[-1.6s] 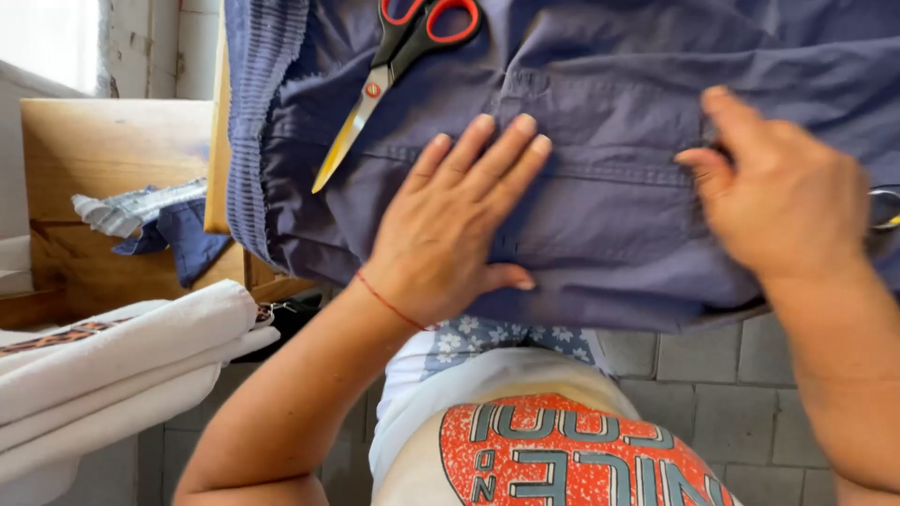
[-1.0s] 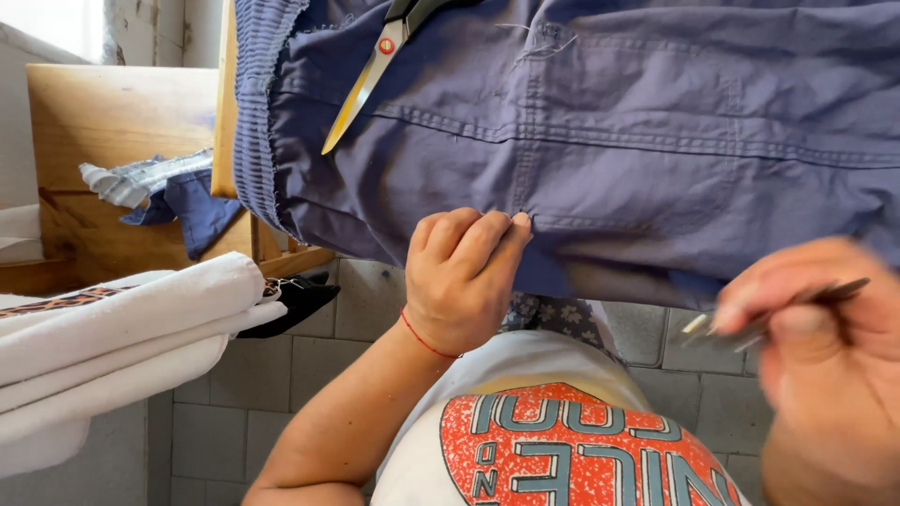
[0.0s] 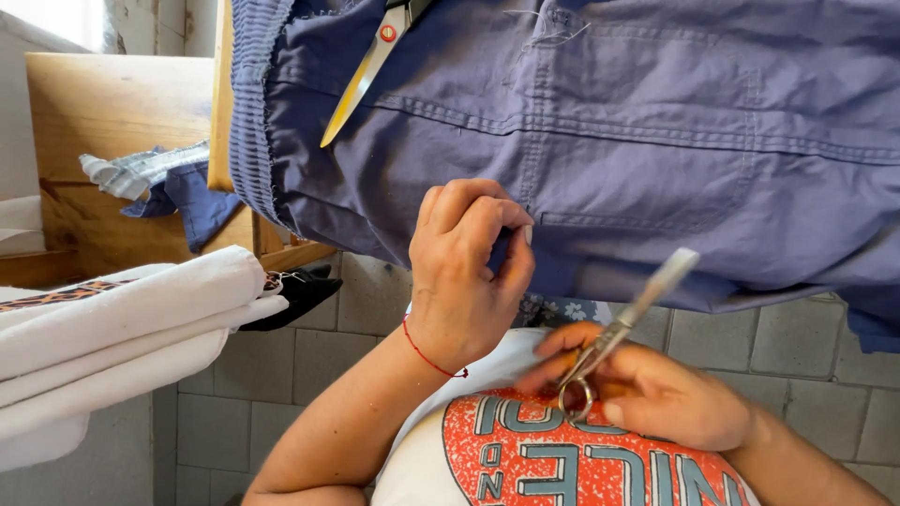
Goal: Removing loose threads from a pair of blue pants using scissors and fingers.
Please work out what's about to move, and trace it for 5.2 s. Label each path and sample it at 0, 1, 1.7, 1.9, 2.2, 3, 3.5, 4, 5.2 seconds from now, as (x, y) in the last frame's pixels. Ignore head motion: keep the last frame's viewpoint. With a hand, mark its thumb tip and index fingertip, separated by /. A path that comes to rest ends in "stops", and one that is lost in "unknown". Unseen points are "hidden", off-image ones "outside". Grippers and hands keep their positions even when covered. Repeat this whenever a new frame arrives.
silver metal scissors: (613, 335) (558, 303) (555, 284) (559, 283) (559, 275) (589, 310) (599, 317) (578, 298) (553, 267)
left hand: (514, 230)/(524, 229) (518, 229)/(518, 238) (515, 233)/(513, 237) (512, 234)/(512, 240) (506, 232)/(509, 238) (450, 227)/(464, 227) (505, 224)/(515, 231) (502, 220)/(505, 240) (500, 230)/(504, 248)
right hand: (590, 408)/(538, 358) (593, 375)/(513, 354) (593, 347)/(507, 331) (591, 353)/(517, 297) (578, 353)/(534, 320) (614, 392)/(565, 359) (634, 396)/(579, 367) (614, 372)/(560, 350) (593, 337)/(537, 319)

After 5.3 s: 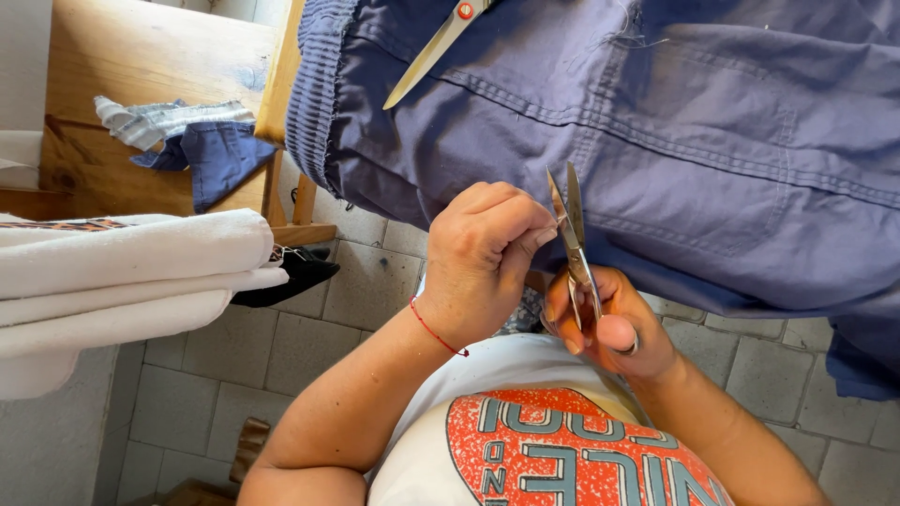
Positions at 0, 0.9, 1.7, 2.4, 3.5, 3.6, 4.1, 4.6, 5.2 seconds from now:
silver metal scissors: (579, 263) (678, 314) (835, 110) stops
scissors with black and red handles: (464, 11) (464, 11) (607, 336) (622, 324) (604, 323) (599, 330) (589, 326) stops
left hand: (543, 220)/(544, 239) (482, 180)/(520, 145) (544, 274)/(543, 265) (550, 201)/(538, 224) (523, 214)/(539, 204) (542, 219)/(559, 177) (536, 214)/(541, 227) (514, 228)/(535, 227) (531, 213)/(544, 223)
right hand: (618, 331)/(555, 314) (691, 385)/(651, 327) (647, 334)/(610, 312) (642, 413)/(595, 399) (639, 411)/(590, 401) (643, 413)/(591, 408) (636, 407)/(587, 404) stops

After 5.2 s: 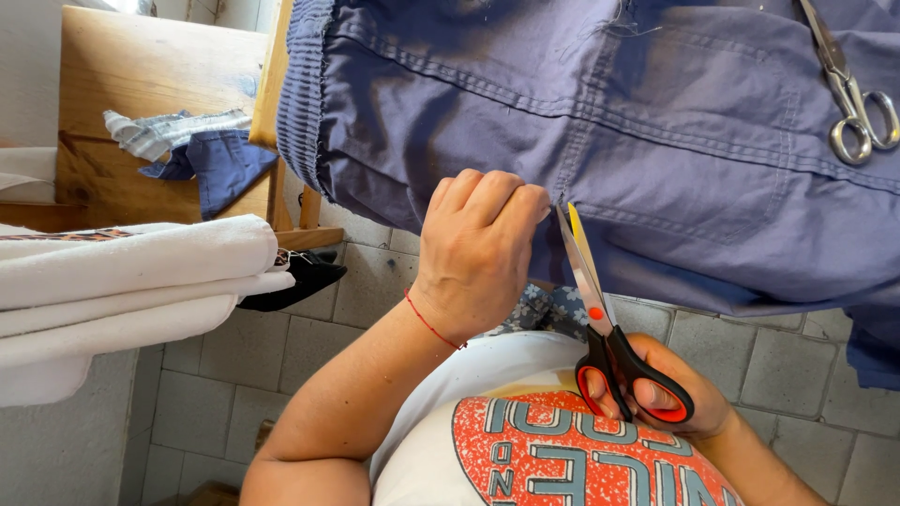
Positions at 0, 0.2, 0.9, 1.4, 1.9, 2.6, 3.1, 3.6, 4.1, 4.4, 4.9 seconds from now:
silver metal scissors: (841, 84) (841, 84) (841, 84) (841, 84) (841, 84) (841, 84) (841, 84) (841, 84) (841, 84) (841, 84) (830, 70)
scissors with black and red handles: (596, 312) (593, 307) (634, 312) (612, 327) (610, 315) (674, 284) hidden hidden outside outside outside
left hand: (525, 201)/(539, 210) (523, 208)/(540, 215) (560, 222)/(569, 191) (546, 219)/(560, 214) (546, 220)/(556, 223) (597, 219)/(573, 135) (593, 29)/(584, 28) (537, 45)/(480, 75) (582, 15)/(578, 24) outside (477, 249)/(480, 89)
right hand: (644, 390)/(597, 393) (639, 387)/(594, 388) (668, 402)/(610, 392) (656, 407)/(608, 406) (649, 397)/(599, 396) (682, 393)/(621, 376) (733, 333)/(643, 332) (798, 311)/(696, 318) (816, 238)/(859, 219) unknown

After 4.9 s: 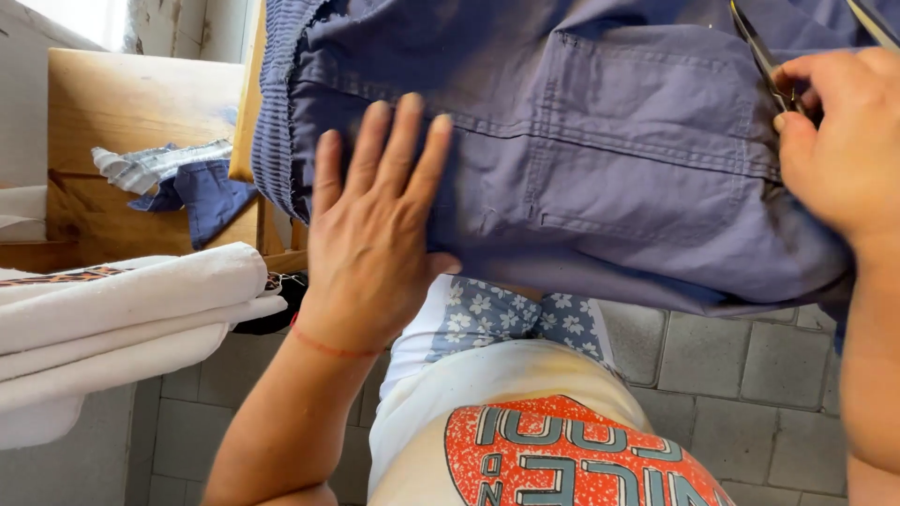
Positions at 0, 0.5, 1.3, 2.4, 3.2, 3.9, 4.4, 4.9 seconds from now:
silver metal scissors: (778, 82) (576, 295) (661, 220) (624, 126) (580, 120) (563, 138) (574, 163) (579, 190)
left hand: (458, 267)/(447, 118) (503, 277)/(509, 241) (508, 263)/(504, 221) (561, 393)/(508, 385) (530, 235)/(537, 173) (533, 236)/(541, 171) (534, 239)/(542, 173) (530, 243)/(542, 172)
right hand: (787, 120)/(788, 77) (612, 301)/(565, 250) (692, 217)/(646, 159) (573, 198)/(561, 197) (574, 174)/(552, 189) (568, 200)/(550, 193) (568, 211)/(563, 202) (568, 252)/(573, 247)

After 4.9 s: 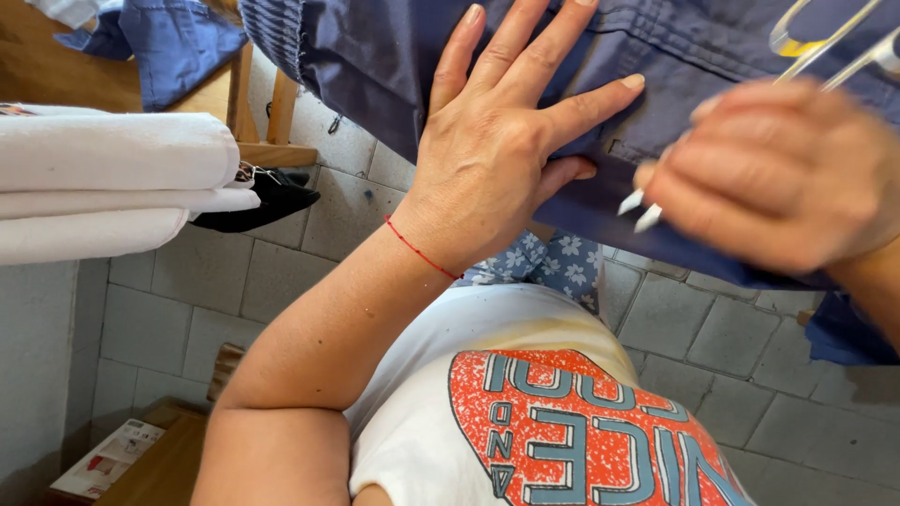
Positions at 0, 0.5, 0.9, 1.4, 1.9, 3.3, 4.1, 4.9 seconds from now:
silver metal scissors: (766, 98) (768, 54) (765, 52) (768, 54) (736, 71) (782, 43) (789, 42) (793, 42)
left hand: (582, 176)/(634, 84) (625, 174)/(646, 77) stops
right hand: (648, 194)/(653, 188) (672, 104)/(655, 125) (670, 106)/(651, 125) (671, 105)/(658, 127) (655, 142)/(655, 150) (677, 105)/(671, 129) (681, 106)/(676, 129) (686, 102)/(681, 126)

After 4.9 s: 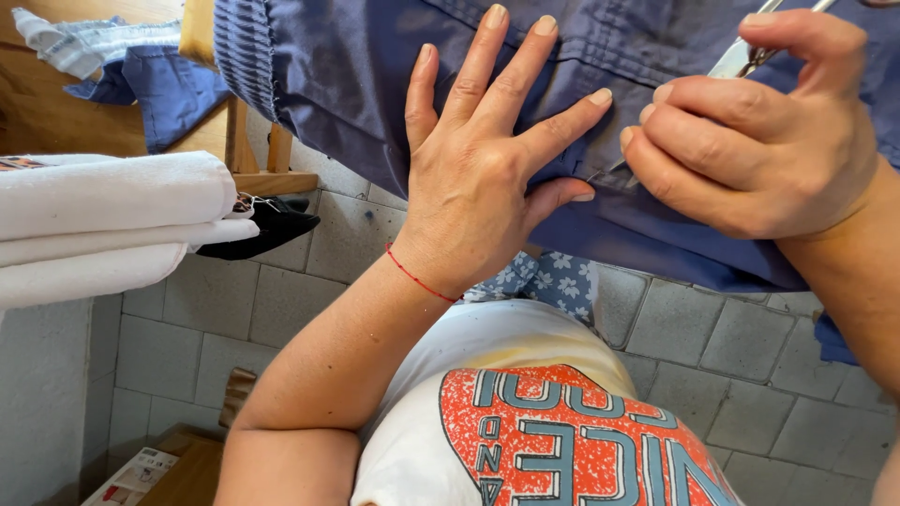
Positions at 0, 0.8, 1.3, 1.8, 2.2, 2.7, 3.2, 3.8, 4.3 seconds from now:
silver metal scissors: (735, 62) (741, 66) (727, 67) (761, 60) (746, 68) (731, 81) (747, 66) (777, 71) (768, 79)
left hand: (596, 188)/(604, 98) (597, 187)/(605, 101) (593, 190)/(604, 100) (640, 206)/(654, 109) (612, 198)/(630, 111) (604, 204)/(631, 111) (609, 203)/(630, 111) (625, 206)/(645, 105) (626, 203)/(654, 115)
right hand: (641, 121)/(640, 144) (646, 128)/(638, 150) (637, 141)/(633, 155) (670, 137)/(654, 156) (666, 141)/(649, 149) (650, 161)/(643, 177) (662, 137)/(650, 151) (699, 137)/(669, 156) (696, 150)/(665, 155)

